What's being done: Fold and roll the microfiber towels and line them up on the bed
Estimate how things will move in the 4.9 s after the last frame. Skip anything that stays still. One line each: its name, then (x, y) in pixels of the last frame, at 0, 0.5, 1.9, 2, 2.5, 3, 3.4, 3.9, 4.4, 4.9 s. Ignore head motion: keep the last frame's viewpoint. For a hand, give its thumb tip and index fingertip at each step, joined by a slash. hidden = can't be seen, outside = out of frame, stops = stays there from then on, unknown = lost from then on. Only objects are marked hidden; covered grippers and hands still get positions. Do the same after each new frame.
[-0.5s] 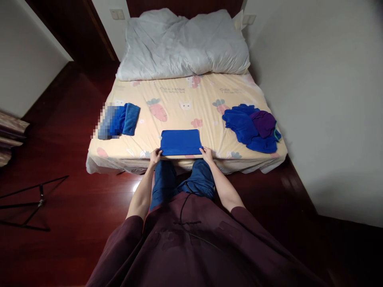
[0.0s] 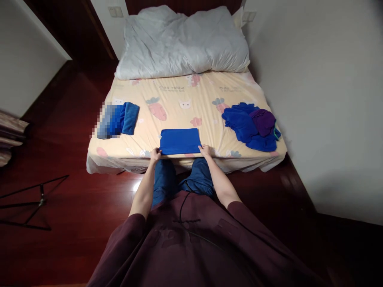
left hand: (161, 150)/(161, 150) (155, 153)/(155, 147) (169, 150)/(168, 145) (168, 151)/(168, 146) (164, 158)/(167, 150) (160, 155)/(164, 149) (162, 151)/(163, 148) (161, 152)/(162, 150) unknown
right hand: (198, 146)/(199, 149) (211, 148)/(209, 144) (192, 151)/(189, 144) (193, 151)/(190, 145) (197, 157)/(192, 151) (200, 153)/(197, 147) (199, 149)/(199, 149) (198, 146)/(200, 148) (199, 146)/(200, 146) (195, 153)/(191, 147)

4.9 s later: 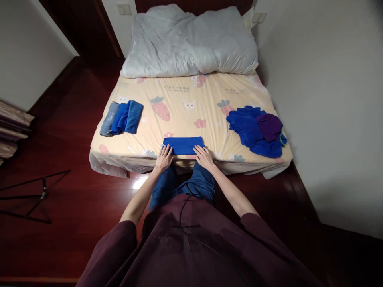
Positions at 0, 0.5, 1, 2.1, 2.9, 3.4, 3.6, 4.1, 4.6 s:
left hand: (171, 157)/(171, 148) (167, 149)/(170, 145) (163, 150)/(166, 147) (162, 148)/(161, 146) (176, 152)/(173, 141) (173, 151)/(167, 141) (168, 152)/(163, 143) (173, 147)/(174, 143) (175, 149)/(175, 145)
right hand: (198, 155)/(194, 148) (202, 150)/(197, 145) (204, 152)/(201, 149) (202, 146)/(202, 147) (183, 149)/(183, 142) (197, 146)/(198, 140) (205, 147)/(207, 141) (197, 150)/(197, 150) (192, 138)/(193, 141)

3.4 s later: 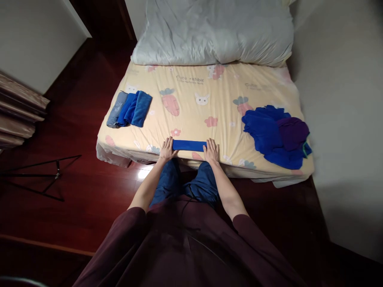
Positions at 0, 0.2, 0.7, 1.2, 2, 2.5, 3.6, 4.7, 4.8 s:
blue microfiber towel: (190, 146) (190, 146) (190, 146) (190, 145) (156, 117) (147, 111) (144, 108) stops
left hand: (178, 150)/(174, 138) (173, 150)/(169, 140) (179, 144)/(181, 140) (181, 147)/(181, 143) (158, 135)/(154, 131) (148, 127)/(142, 123) (153, 129)/(157, 126) (168, 183)/(170, 183) (170, 182)/(172, 182)
right hand: (205, 146)/(207, 140) (213, 148)/(216, 142) (205, 151)/(204, 151) (201, 138)/(201, 140) (140, 112)/(148, 107) (126, 108)/(134, 103) (185, 159)/(193, 150) (280, 144)/(283, 141) (281, 144)/(282, 141)

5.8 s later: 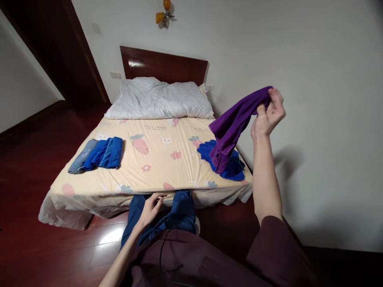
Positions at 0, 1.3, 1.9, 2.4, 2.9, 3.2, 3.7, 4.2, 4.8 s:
purple microfiber towel: (233, 124) (184, 168) (169, 191) (218, 216) (207, 216) (184, 209) (143, 224) (152, 222) (158, 184)
left hand: (163, 198)/(167, 197) (176, 176)/(180, 171) (192, 189)/(195, 188) (184, 204)/(188, 199) (138, 209)/(145, 205) (117, 200)/(116, 199) (63, 246)/(60, 245) (72, 250)/(72, 251) (85, 188)/(81, 186)
right hand: (259, 104)/(268, 91) (193, 153)/(192, 148) (188, 198)/(190, 188) unknown

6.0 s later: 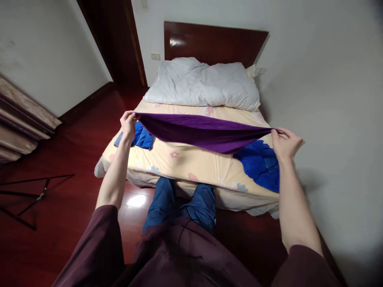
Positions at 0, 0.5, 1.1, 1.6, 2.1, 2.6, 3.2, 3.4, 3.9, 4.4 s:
purple microfiber towel: (202, 132) (193, 149) (192, 159) (192, 157) (192, 157) (192, 160) (191, 157) stops
left hand: (135, 111)/(135, 114) (152, 157)/(151, 156) (147, 168)/(148, 166) (155, 150)/(159, 142) (154, 144)/(153, 142) (158, 135)/(158, 136) (173, 140)/(170, 135) (168, 137)/(164, 132) (160, 161)/(157, 155) (150, 164)/(150, 164)
right hand: (272, 131)/(273, 128) (238, 161)/(240, 162) (240, 178)/(240, 177) (238, 157)/(236, 152) (236, 146)/(237, 142) (226, 145)/(226, 145) (207, 147)/(207, 141) (220, 145)/(223, 142) (226, 167)/(229, 163) (234, 182)/(237, 178)

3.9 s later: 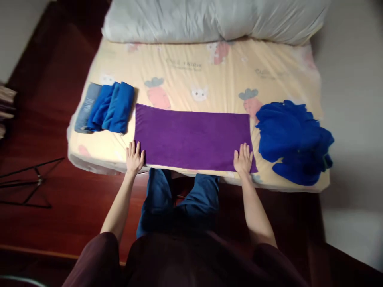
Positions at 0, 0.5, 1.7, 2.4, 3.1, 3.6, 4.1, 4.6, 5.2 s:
left hand: (145, 152)/(140, 142) (133, 158)/(133, 155) (132, 164)/(130, 163) (186, 186)/(190, 172) (196, 170)/(194, 175) (192, 166)/(190, 174) (188, 167)/(187, 177) (189, 166)/(189, 176) (189, 169)/(190, 170)
right hand: (236, 153)/(241, 145) (245, 174)/(249, 166) (255, 174)/(256, 168) (199, 183)/(202, 168) (199, 184)/(202, 168) (203, 136)/(200, 134) (191, 114)/(190, 112) (190, 113)/(189, 113) (189, 106)/(190, 103)

